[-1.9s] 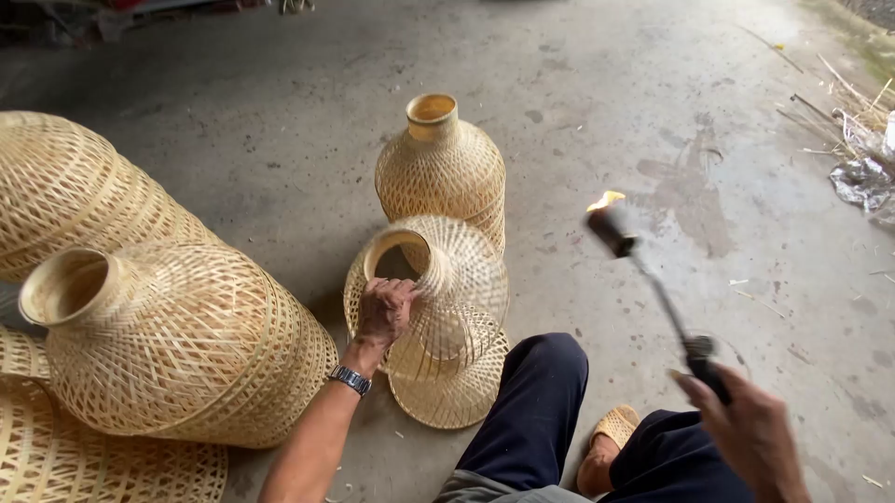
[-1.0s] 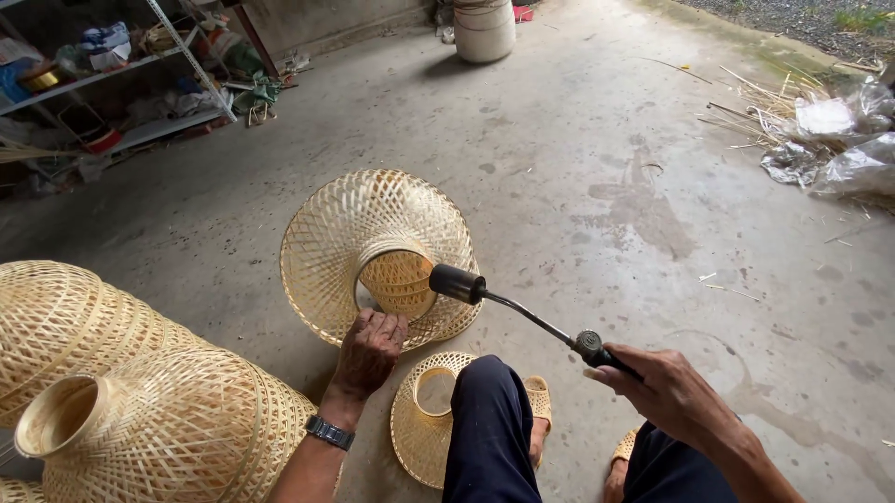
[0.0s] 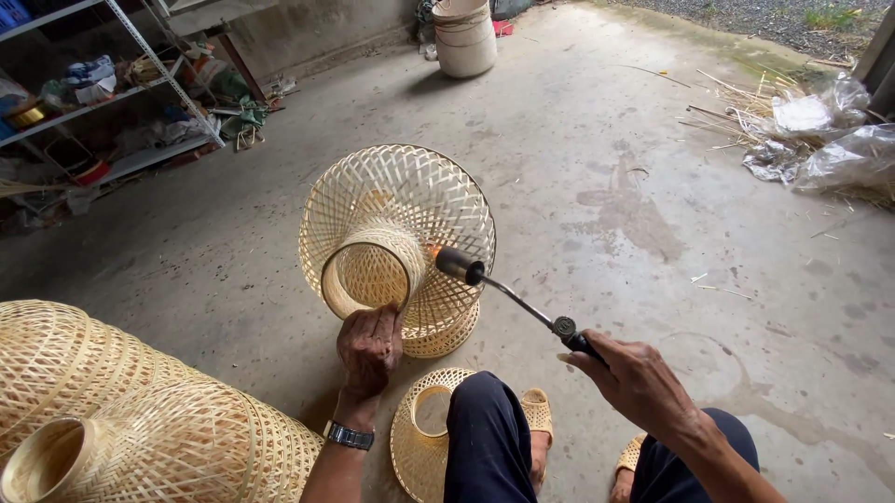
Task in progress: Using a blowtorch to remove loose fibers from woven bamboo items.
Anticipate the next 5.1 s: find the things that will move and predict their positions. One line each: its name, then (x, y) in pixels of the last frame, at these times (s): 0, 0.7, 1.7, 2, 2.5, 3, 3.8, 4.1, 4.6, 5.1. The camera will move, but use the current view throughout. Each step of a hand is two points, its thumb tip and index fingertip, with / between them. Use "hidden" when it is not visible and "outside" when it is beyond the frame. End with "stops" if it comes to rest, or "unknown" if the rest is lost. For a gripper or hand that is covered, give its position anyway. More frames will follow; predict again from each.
woven bamboo lampshade: (396, 240) (416, 249) (406, 243) (403, 255) (404, 259) (400, 277) (393, 274) (398, 265) (394, 264) (389, 263)
black-handled gas blowtorch: (531, 310) (529, 337) (550, 314) (548, 315) (551, 305) (521, 331) (528, 321) (517, 327) (542, 308) (502, 335)
left hand: (399, 309)/(394, 302) (375, 290)/(371, 279) (372, 283)/(377, 283) (370, 284)/(371, 278) (360, 293)/(360, 289) (360, 294)/(356, 293) (359, 300)/(354, 293) (369, 301)/(363, 292) (365, 306)/(362, 294) (377, 307)/(375, 296)
right hand: (572, 359)/(583, 354) (575, 395)/(576, 371) (580, 368)/(585, 361) (577, 366)/(584, 361) (580, 354)/(588, 357) (559, 374)/(569, 374) (562, 363)/(574, 365) (554, 371)/(567, 375) (571, 355)/(584, 364) (542, 383)/(555, 384)

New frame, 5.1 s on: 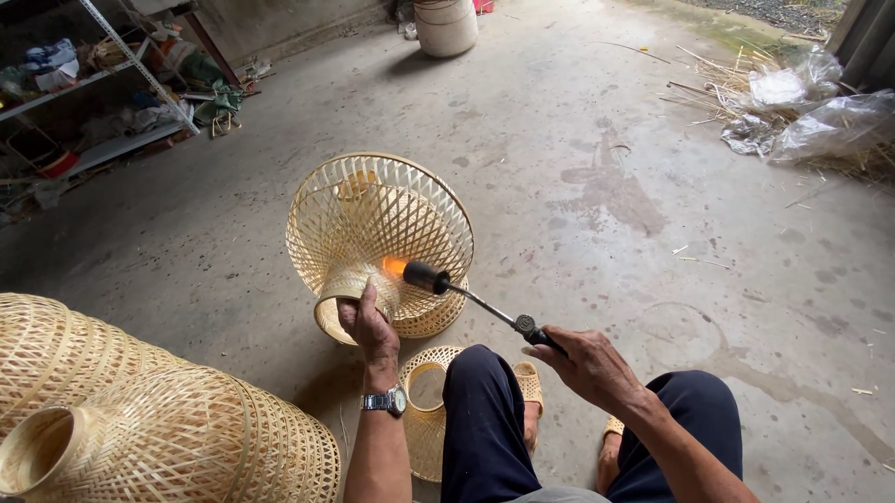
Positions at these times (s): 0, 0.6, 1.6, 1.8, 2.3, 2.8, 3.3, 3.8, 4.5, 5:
woven bamboo lampshade: (378, 242) (377, 231) (386, 226) (384, 231) (385, 234) (391, 243) (393, 241) (387, 265) (403, 255) (411, 239)
black-handled gas blowtorch: (492, 309) (501, 308) (532, 251) (539, 240) (563, 256) (567, 302) (563, 294) (533, 306) (538, 286) (553, 282)
left hand: (367, 286)/(365, 276) (385, 307)/(384, 313) (386, 321)/(388, 301) (386, 319)/(389, 303) (377, 316)/(376, 282) (368, 301)/(357, 294) (352, 287)/(349, 275) (341, 297)/(342, 292) (361, 283)/(362, 284) (366, 271)/(365, 268)
right hand: (532, 353)/(545, 355) (546, 343)/(547, 344) (594, 277)/(594, 277) (594, 269)/(607, 278) (609, 305)/(611, 304) (619, 346)/(613, 333) (598, 347)/(599, 337) (567, 350)/(575, 350) (569, 330)/(580, 334) (582, 328)/(591, 332)

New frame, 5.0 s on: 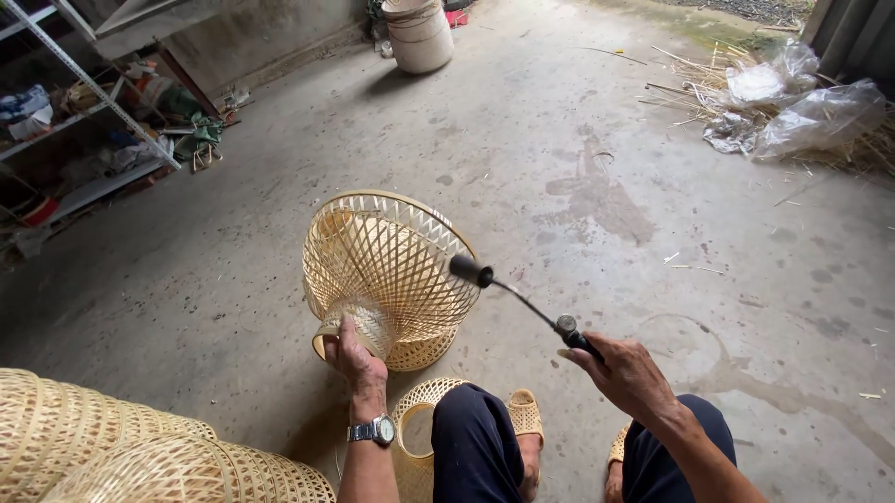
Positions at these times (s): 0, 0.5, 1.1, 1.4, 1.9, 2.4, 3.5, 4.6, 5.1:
woven bamboo lampshade: (387, 275) (391, 263) (393, 262) (386, 279) (376, 277) (356, 286) (332, 238) (322, 289) (315, 305)
black-handled gas blowtorch: (536, 310) (538, 313) (524, 323) (508, 341) (501, 333) (492, 331) (445, 308) (457, 327) (456, 334)
left hand: (342, 314)/(342, 309) (350, 309)/(341, 304) (347, 308)/(342, 301) (357, 313)/(347, 305) (347, 327)/(348, 312) (346, 336)/(348, 320) (325, 322)/(313, 304) (341, 343)/(326, 327) (354, 349)/(332, 335)
right hand: (568, 357)/(579, 359) (577, 357)/(581, 354) (569, 371)/(579, 360) (553, 386)/(567, 385) (544, 381)/(557, 376) (534, 384)/(549, 381) (501, 366)/(508, 345) (507, 380)/(519, 370) (505, 384)/(514, 375)

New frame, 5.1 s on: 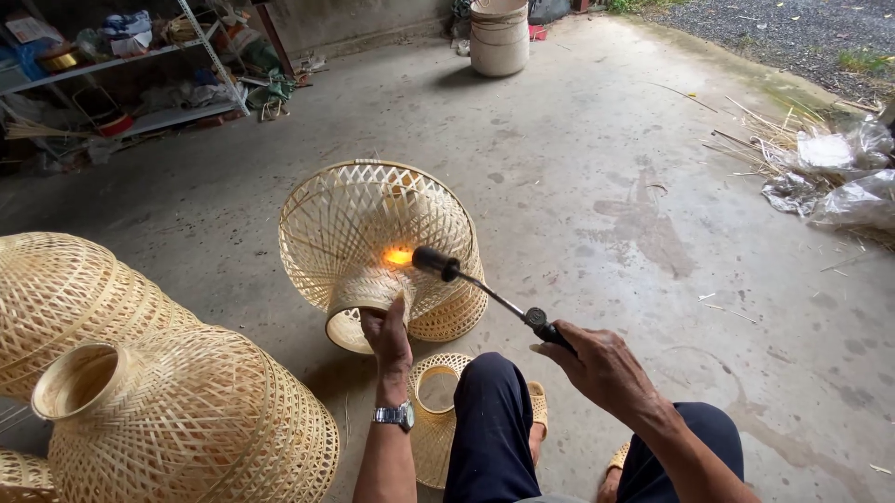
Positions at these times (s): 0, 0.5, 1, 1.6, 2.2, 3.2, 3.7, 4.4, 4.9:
woven bamboo lampshade: (375, 251) (358, 268) (360, 281) (366, 264) (362, 261) (363, 252) (378, 255) (374, 253) (365, 227)
black-handled gas blowtorch: (503, 302) (490, 323) (487, 329) (487, 319) (527, 299) (512, 310) (529, 287) (515, 307) (497, 315)
left hand: (401, 300)/(382, 283) (374, 306)/(368, 296) (377, 321)/(369, 312) (400, 336)/(401, 337) (364, 326)/(361, 312) (355, 305)/(346, 289) (353, 307)/(348, 293) (373, 302)/(373, 293) (401, 306)/(402, 315)
right hand: (540, 356)/(548, 351) (533, 370)/(545, 368) (533, 370)/(538, 363) (530, 365)/(538, 364) (566, 356)/(573, 352) (556, 350)/(561, 350) (561, 340)/(573, 341) (557, 350)/(566, 352) (546, 359)/(549, 354)

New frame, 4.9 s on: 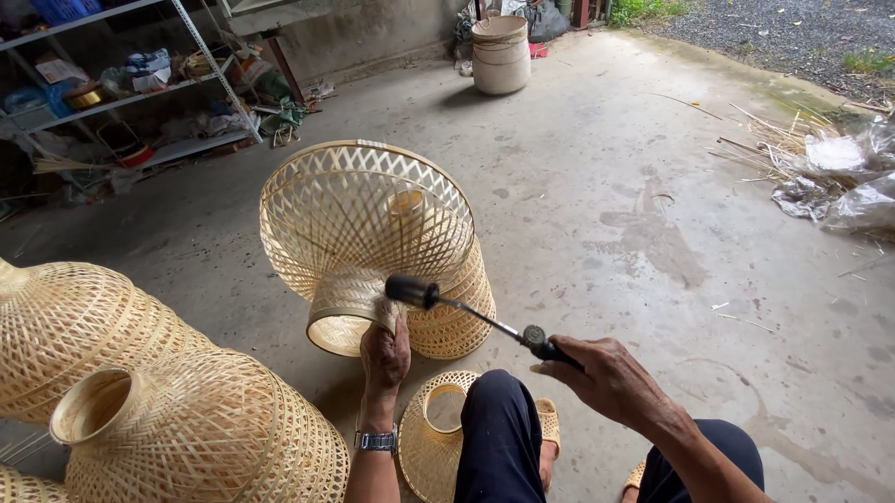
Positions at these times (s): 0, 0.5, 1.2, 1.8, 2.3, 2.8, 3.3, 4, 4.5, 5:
woven bamboo lampshade: (365, 240) (360, 268) (377, 275) (359, 264) (369, 258) (373, 259) (373, 266) (379, 268) (380, 262) (379, 260)
black-handled gas blowtorch: (494, 323) (549, 304) (546, 299) (549, 284) (530, 314) (549, 299) (540, 318) (512, 322) (510, 321) (502, 319)
left hand: (401, 317)/(403, 326) (361, 322)/(342, 303) (346, 323)/(336, 309) (328, 322)/(328, 315) (337, 306)/(332, 293) (342, 311)/(329, 296) (341, 320)/(328, 305) (371, 317)/(368, 305) (381, 329)/(375, 315) (404, 341)/(397, 328)
right hand: (544, 366)/(547, 361) (588, 352)/(596, 351) (584, 345)/(598, 352) (586, 329)/(595, 337) (579, 357)/(577, 356) (583, 359)/(586, 353) (581, 365)/(585, 366) (553, 369)/(567, 368) (556, 373)/(559, 365) (549, 366)/(554, 360)

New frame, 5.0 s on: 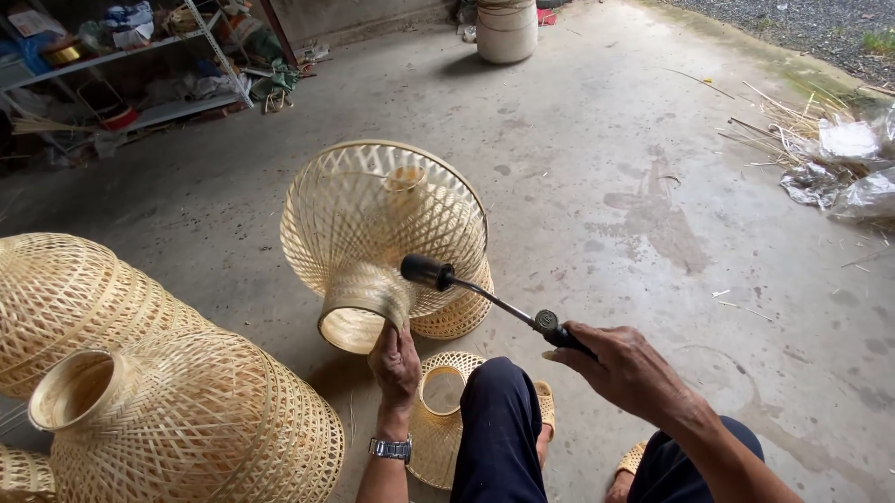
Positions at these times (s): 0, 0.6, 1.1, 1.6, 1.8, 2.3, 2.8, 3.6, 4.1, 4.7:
woven bamboo lampshade: (382, 240) (374, 229) (379, 225) (376, 229) (374, 229) (369, 231) (344, 219) (383, 254) (386, 255) (386, 266)
black-handled gas blowtorch: (509, 307) (516, 262) (533, 212) (543, 200) (526, 200) (560, 203) (583, 250) (552, 312) (541, 315) (543, 319)
left hand: (405, 324)/(399, 311) (392, 332)/(400, 307) (393, 336)/(404, 309) (391, 342)/(400, 318) (388, 345)/(397, 318) (381, 346)/(392, 320) (369, 318)/(354, 304) (321, 297)/(337, 287) (323, 304)/(339, 291) (353, 302)/(352, 290)
right hand: (556, 358)/(561, 352) (563, 309)/(566, 306) (576, 261)/(584, 259) (585, 245)/(602, 250) (574, 246)/(586, 246) (602, 242)/(615, 244) (630, 296)/(631, 295) (592, 357)/(601, 358) (583, 360)/(591, 360) (585, 363)/(594, 364)

